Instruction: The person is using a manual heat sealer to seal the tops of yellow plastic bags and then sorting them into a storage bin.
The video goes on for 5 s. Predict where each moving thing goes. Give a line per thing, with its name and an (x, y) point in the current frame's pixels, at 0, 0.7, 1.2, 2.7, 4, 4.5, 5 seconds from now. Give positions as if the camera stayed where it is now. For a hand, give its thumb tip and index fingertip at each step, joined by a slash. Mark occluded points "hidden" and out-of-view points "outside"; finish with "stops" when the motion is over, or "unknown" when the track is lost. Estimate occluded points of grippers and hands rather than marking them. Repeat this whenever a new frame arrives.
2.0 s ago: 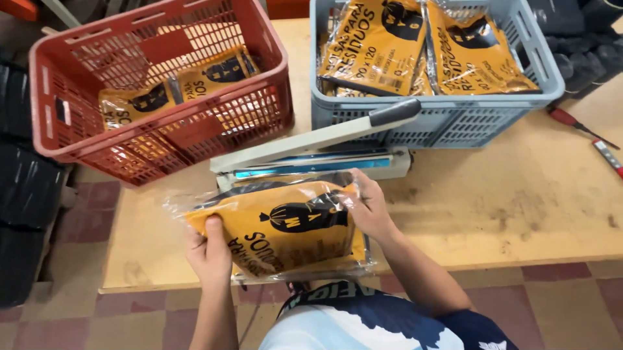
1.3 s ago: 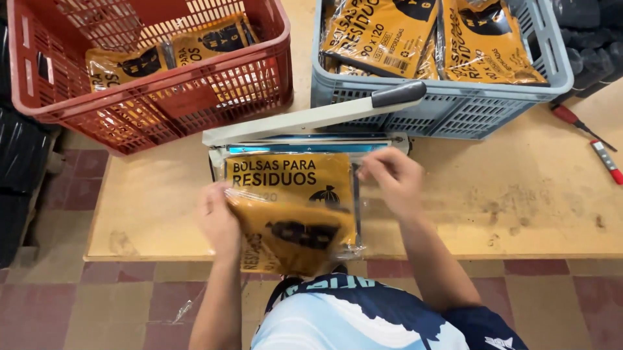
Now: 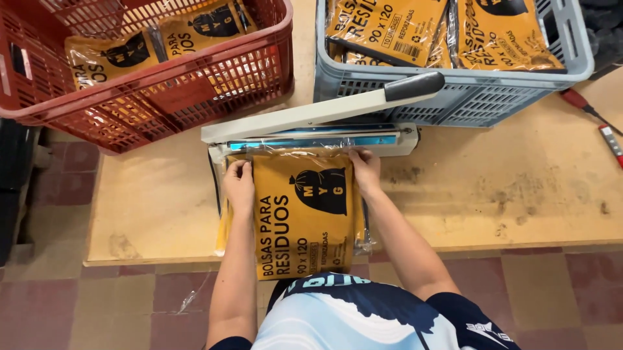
yellow pack of garbage bags: (302, 214) (307, 206) (303, 207) (306, 211) (298, 203) (299, 203) (403, 37)
white heat sealer arm with black handle: (323, 110) (323, 110) (322, 115) (315, 132) (327, 112) stops
left hand: (248, 165)/(249, 162) (245, 155)/(248, 141) (242, 150)/(239, 149) (274, 171)/(255, 174) (263, 195)/(254, 194) (235, 178)/(226, 179) (202, 209)/(204, 209)
right hand: (347, 150)/(344, 149) (346, 131)/(343, 127) (315, 116)/(317, 116) (314, 121)/(316, 123) (331, 222)/(334, 201) (352, 212)/(354, 195) (516, 1)/outside

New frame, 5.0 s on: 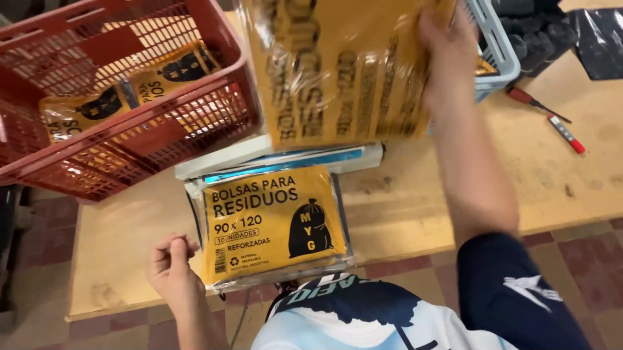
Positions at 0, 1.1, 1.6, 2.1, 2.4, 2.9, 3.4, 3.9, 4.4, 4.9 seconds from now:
yellow pack of garbage bags: (349, 58) (353, 41) stops
yellow pack of garbage bags: (88, 117) (88, 117) (88, 117) (88, 117) (93, 126) (91, 122) (77, 111) outside (156, 136) (269, 220)
left hand: (177, 239)/(179, 240) (87, 106)/(87, 107) (91, 137)/(76, 131) (87, 143)/(66, 126) (81, 135)/(72, 140) (90, 134)/(67, 132) (69, 108)/(63, 115) outside (109, 167)/(85, 145) (191, 181)/(191, 189)
right hand: (421, 18)/outside (162, 143)/(155, 115) (152, 140)/(146, 111) (147, 135)/(140, 107) (147, 133)/(139, 104) (150, 133)/(145, 107) (155, 135)/(147, 106) (144, 131)/(141, 98) (241, 138)/(245, 111) (314, 214)/(313, 202)

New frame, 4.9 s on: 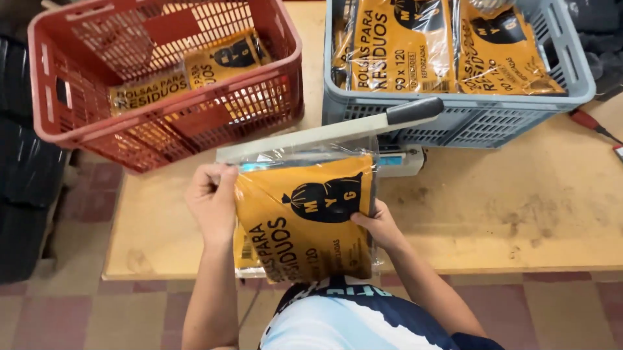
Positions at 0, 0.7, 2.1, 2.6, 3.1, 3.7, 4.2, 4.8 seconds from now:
yellow pack of garbage bags: (304, 216) (311, 222) (311, 220) (313, 219) (313, 222) (316, 221) stops
white heat sealer arm with black handle: (331, 132) (331, 132) (331, 132) (331, 132) (331, 135) (325, 149) stops
left hand: (231, 166)/(231, 174) (253, 194)/(253, 202) (262, 172)/(257, 171) (263, 166)/(266, 160) (262, 167)/(255, 168) (264, 169)/(257, 170) (286, 181)/(276, 185) (288, 184)/(274, 188)
right hand: (342, 215)/(344, 203) (343, 219)/(346, 206) (357, 157)/(359, 157) (355, 153)/(352, 151) (326, 133)/(322, 134) (318, 142)/(324, 141) (318, 140)/(320, 140) (324, 133)/(325, 139)

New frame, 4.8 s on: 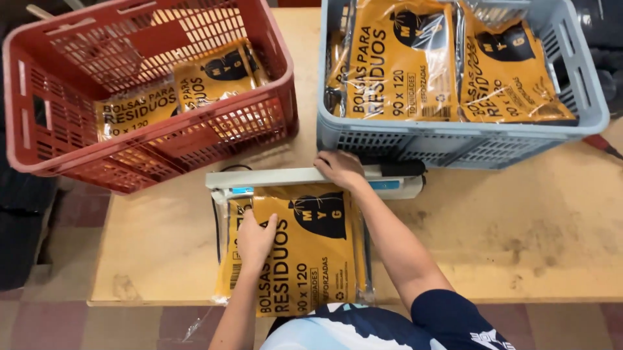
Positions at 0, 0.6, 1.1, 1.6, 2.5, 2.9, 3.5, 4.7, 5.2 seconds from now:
yellow pack of garbage bags: (304, 251) (303, 247) (301, 258) (318, 264) (411, 149) (519, 73) stops
yellow pack of garbage bags: (216, 78) (216, 78) (216, 78) (216, 78) (216, 78) (216, 78) (216, 78) (223, 86) (82, 17)
white heat sealer arm with black handle: (316, 175) (323, 163) stops
left hand: (275, 214)/(261, 216) (271, 215)/(263, 212) (269, 253)/(260, 252) (289, 264)/(277, 265) (332, 291)/(297, 275) (220, 317)/(198, 313) (179, 249)/(170, 239) (195, 88)/(197, 89) (63, 34)/(57, 55)
right hand: (314, 159)/(316, 163) (301, 155)/(300, 153) (290, 216)/(312, 212) (334, 216)/(350, 223) (524, 196)/(527, 188) outside/(620, 21) (518, 76)/(530, 64) (270, 226)/(267, 226) (238, 213)/(230, 204)

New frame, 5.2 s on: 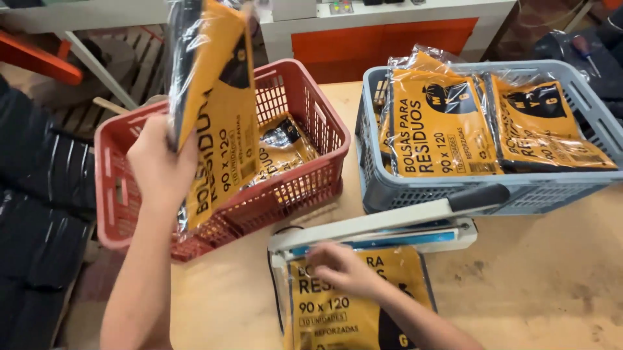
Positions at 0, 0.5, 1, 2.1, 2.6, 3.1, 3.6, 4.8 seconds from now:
yellow pack of garbage bags: (214, 112) (359, 293) (388, 331) (373, 321) (374, 317) (376, 315) (373, 315) (383, 308)
white heat sealer arm with black handle: (389, 220) (389, 220) (389, 220) (389, 220) (389, 220) (389, 220) (381, 225) (378, 232)
left hand: (189, 124)/(180, 141) (303, 308)/(286, 282) (309, 261)/(306, 271) (310, 272)/(310, 269) (310, 266)/(314, 255) (306, 256)/(307, 244) (306, 257)/(301, 251) (337, 266)/(321, 267)
right hand: (316, 270)/(305, 262) (390, 265)/(392, 247) (403, 309)/(406, 294) (404, 235)/(404, 234) (405, 230)/(407, 229) (407, 230)/(407, 230) (363, 219)/(373, 220) (368, 223)/(370, 221)

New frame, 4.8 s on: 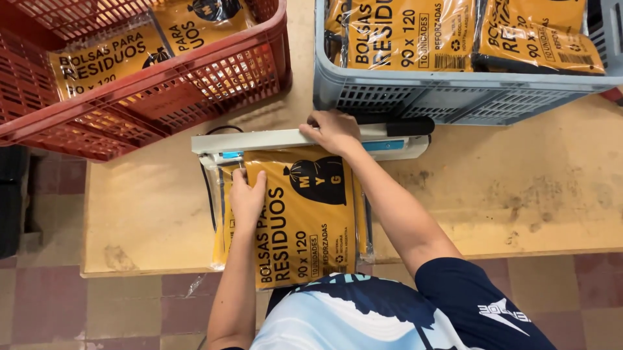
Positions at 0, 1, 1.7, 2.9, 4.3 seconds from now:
yellow pack of garbage bags: (302, 216) (304, 215) (277, 224) outside outside
yellow pack of garbage bags: (202, 21) (202, 21) (202, 21) (202, 21) (226, 33)
white heat sealer arm with black handle: (313, 137) (320, 123) stops
left hand: (265, 172)/(251, 172) (276, 200)/(269, 187) (239, 238)/(226, 231) (75, 298)/(41, 301) (189, 36)/(194, 42)
right hand: (300, 126)/(309, 124) (289, 146)/(281, 142) (301, 176)/(300, 181) outside (263, 177)/(262, 179)

